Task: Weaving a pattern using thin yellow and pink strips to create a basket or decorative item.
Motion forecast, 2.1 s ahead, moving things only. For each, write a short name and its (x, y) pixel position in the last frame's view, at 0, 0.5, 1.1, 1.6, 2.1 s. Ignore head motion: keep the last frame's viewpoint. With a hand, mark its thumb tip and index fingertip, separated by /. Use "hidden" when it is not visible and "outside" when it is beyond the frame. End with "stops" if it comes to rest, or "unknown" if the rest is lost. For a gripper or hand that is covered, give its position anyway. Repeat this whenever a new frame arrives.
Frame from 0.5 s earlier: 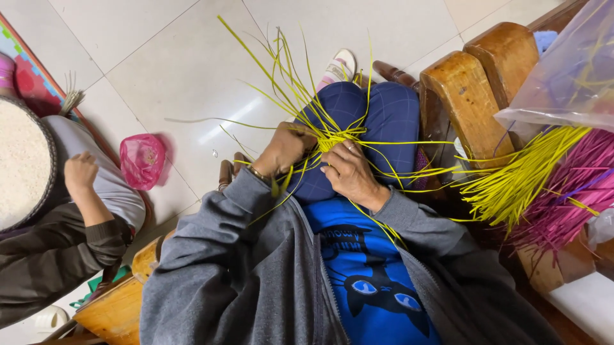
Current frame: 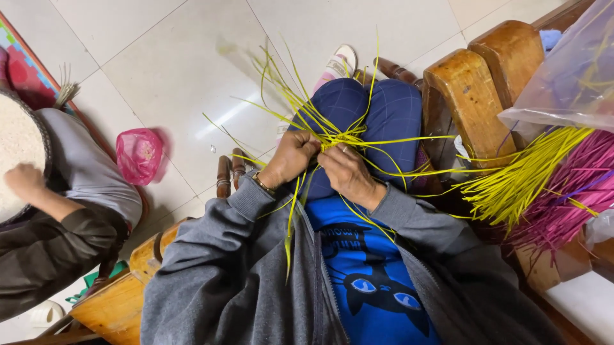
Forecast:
left hand: (314, 145)/(320, 149) (317, 146)/(323, 146) (319, 147)/(314, 132) (326, 149)/(327, 147) (319, 147)/(324, 152)
right hand: (322, 158)/(316, 159) (325, 152)/(326, 150) (327, 144)/(330, 145) (334, 145)/(335, 143) (338, 156)/(335, 158)

